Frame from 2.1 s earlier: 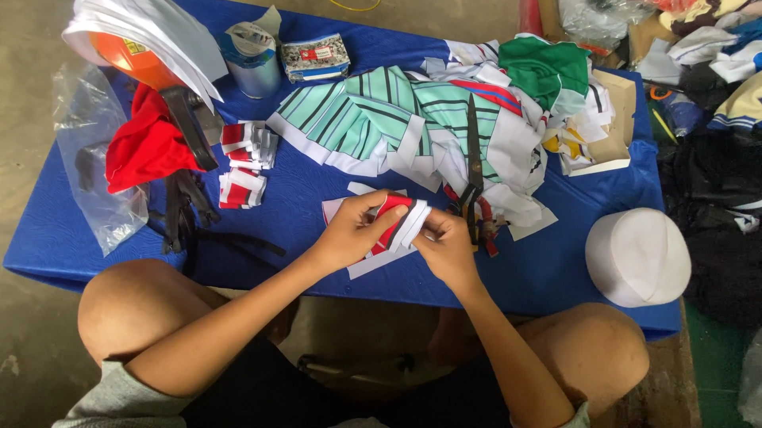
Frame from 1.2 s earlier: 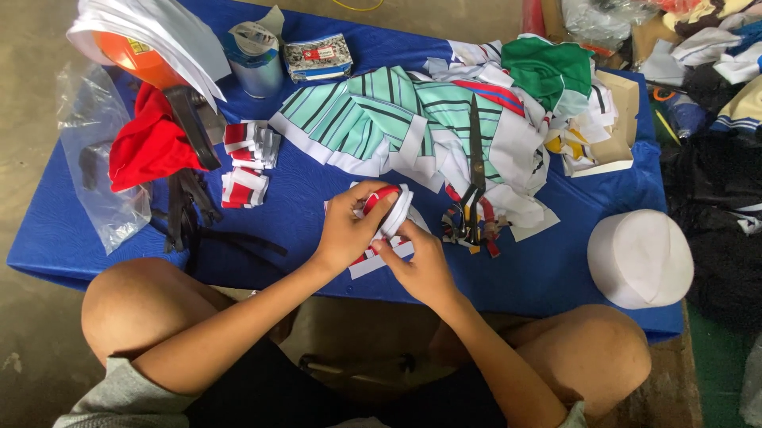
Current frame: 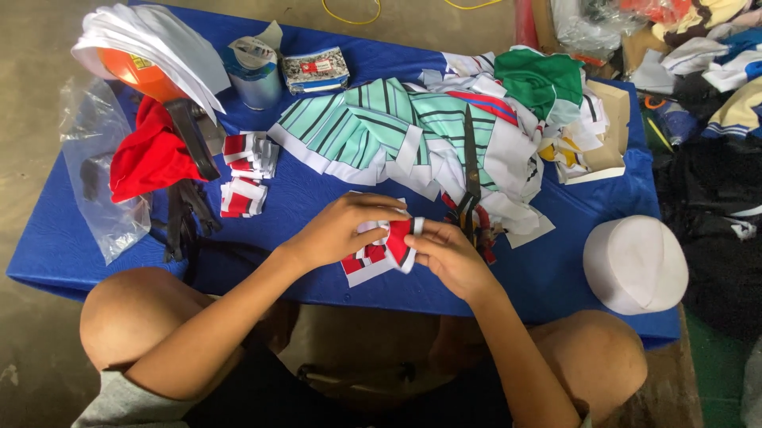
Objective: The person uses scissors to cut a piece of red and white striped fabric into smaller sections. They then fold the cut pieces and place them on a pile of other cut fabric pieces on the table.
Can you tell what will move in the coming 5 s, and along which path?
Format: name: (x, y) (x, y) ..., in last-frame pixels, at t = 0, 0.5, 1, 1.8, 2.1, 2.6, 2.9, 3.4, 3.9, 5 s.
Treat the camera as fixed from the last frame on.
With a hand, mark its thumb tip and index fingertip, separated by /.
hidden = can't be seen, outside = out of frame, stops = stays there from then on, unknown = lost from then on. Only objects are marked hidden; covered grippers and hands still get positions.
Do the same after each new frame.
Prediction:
small folded red and white fabric piece: (400, 241) (390, 224) (388, 231) (282, 212) (255, 195) (239, 194) stops
long red and white striped fabric: (367, 259) (367, 259) (367, 259) (367, 259) (367, 259) (367, 259) (367, 259) (367, 259) (365, 229) (380, 196)
left hand: (385, 229)/(406, 219) (387, 215)/(396, 211) (391, 205)/(400, 206) (275, 208)/(287, 201) (252, 183)/(270, 176) (177, 144)/(184, 136) (197, 148)/(211, 142) (297, 196)/(308, 198) (357, 212)/(359, 203) (328, 171)/(322, 206)
right hand: (402, 238)/(390, 225) (398, 234)/(408, 222) (398, 231)/(400, 228) (308, 206)/(299, 202) (280, 195)/(290, 183) (242, 194)/(258, 183) (258, 217)/(257, 209) (321, 242)/(324, 238) (378, 243)/(393, 222) (506, 182)/(495, 210)

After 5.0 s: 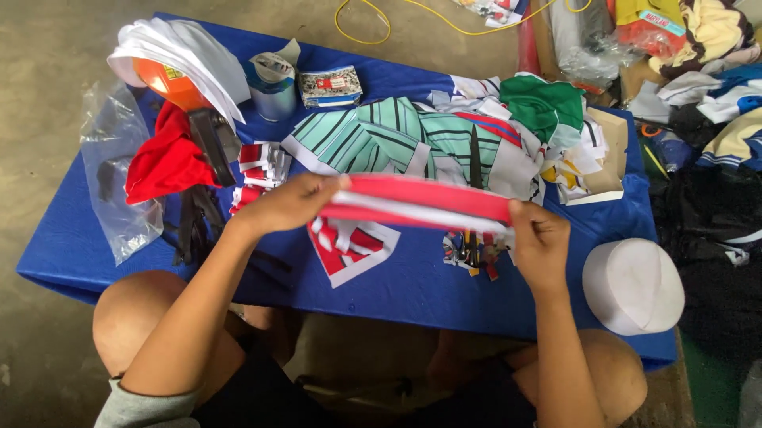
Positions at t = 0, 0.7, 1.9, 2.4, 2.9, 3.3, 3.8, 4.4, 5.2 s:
long red and white striped fabric: (399, 210) (392, 294) (405, 223) (393, 214) (387, 220) (386, 221) (383, 216) (395, 288) (388, 283)
left hand: (347, 185)/(338, 217) (336, 277)/(354, 264) (402, 215)/(399, 213) (366, 281)/(351, 272) (377, 236)/(365, 215) (384, 204)/(377, 188) (382, 180)/(368, 179) (401, 245)/(401, 250) (401, 253)/(409, 243)
right hand: (514, 204)/(503, 230) (463, 289)/(461, 300) (427, 247)/(414, 234) (408, 249)/(413, 244) (410, 243)/(416, 234) (398, 183)/(418, 168) (412, 171)/(411, 166) (421, 253)/(409, 249) (406, 259)/(404, 255)

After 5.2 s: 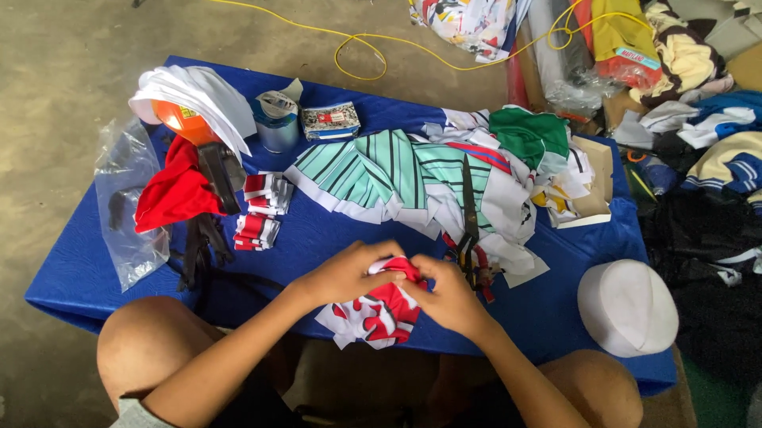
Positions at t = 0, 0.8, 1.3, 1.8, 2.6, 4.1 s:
long red and white striped fabric: (383, 304) (393, 198) (364, 210) (382, 218) (387, 207) (397, 215)
left hand: (396, 277)/(404, 267) (373, 86)/(361, 35) (349, 280)/(343, 241) (369, 277)/(360, 237) (387, 271)/(393, 274) (401, 307)/(391, 316)
right hand: (402, 283)/(400, 279) (459, 94)/(484, 87) (370, 317)/(366, 278) (412, 323)/(413, 323) (412, 285)/(410, 282) (429, 299)/(417, 290)

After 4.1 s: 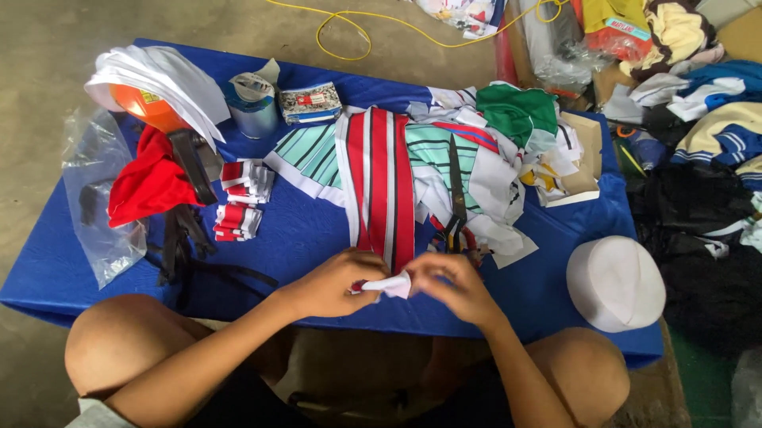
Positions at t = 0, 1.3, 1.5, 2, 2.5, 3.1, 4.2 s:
long red and white striped fabric: (379, 196) (392, 281) (382, 267) (393, 296) (413, 100) (399, 150) (401, 183)
left hand: (386, 291)/(375, 300) (385, 280)/(365, 300) (385, 223)/(387, 250) (393, 291)/(394, 268) (369, 73)/(344, 49) (379, 205)/(384, 205) (390, 302)/(395, 275)
right hand: (413, 281)/(402, 273) (399, 250)/(416, 253) (414, 217)/(412, 221) (425, 276)/(417, 276) (433, 79)/(447, 62) (412, 213)/(410, 174) (454, 249)/(462, 257)

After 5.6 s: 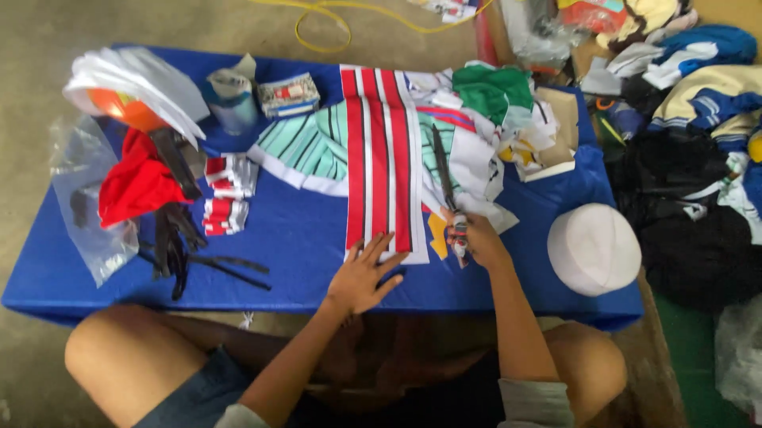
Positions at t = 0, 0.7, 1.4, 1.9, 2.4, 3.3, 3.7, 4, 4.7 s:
large black scissors: (451, 206) (398, 336) (374, 345) (365, 327) (377, 330) (370, 327) stops
left hand: (403, 279)/(408, 255) (354, 245)/(348, 239) (357, 242)/(352, 240) (360, 253)/(357, 250) (366, 255)/(361, 256) stops
right hand: (445, 222)/(445, 221) (407, 367)/(396, 365) (397, 382)/(374, 392) (361, 350)/(364, 373) (374, 350)/(373, 374) (363, 356)/(370, 378) (359, 359)/(369, 380) stops

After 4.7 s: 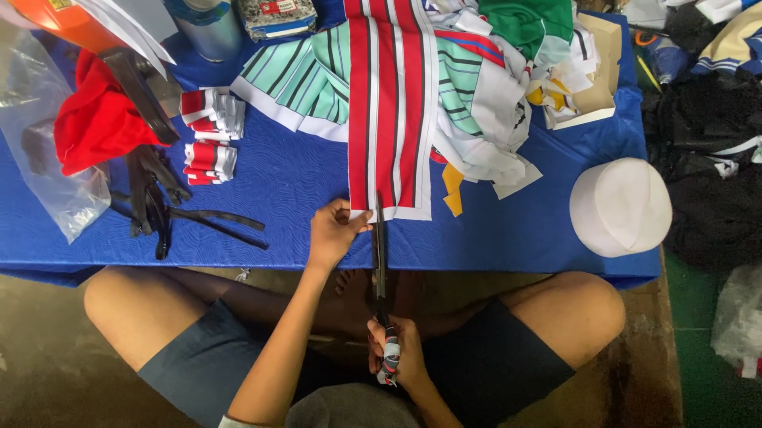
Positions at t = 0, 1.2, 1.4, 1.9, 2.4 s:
left hand: (372, 215)/(367, 212) (371, 217)/(354, 230) (371, 217)/(358, 229) (371, 218)/(355, 230) (373, 189)/(350, 193)

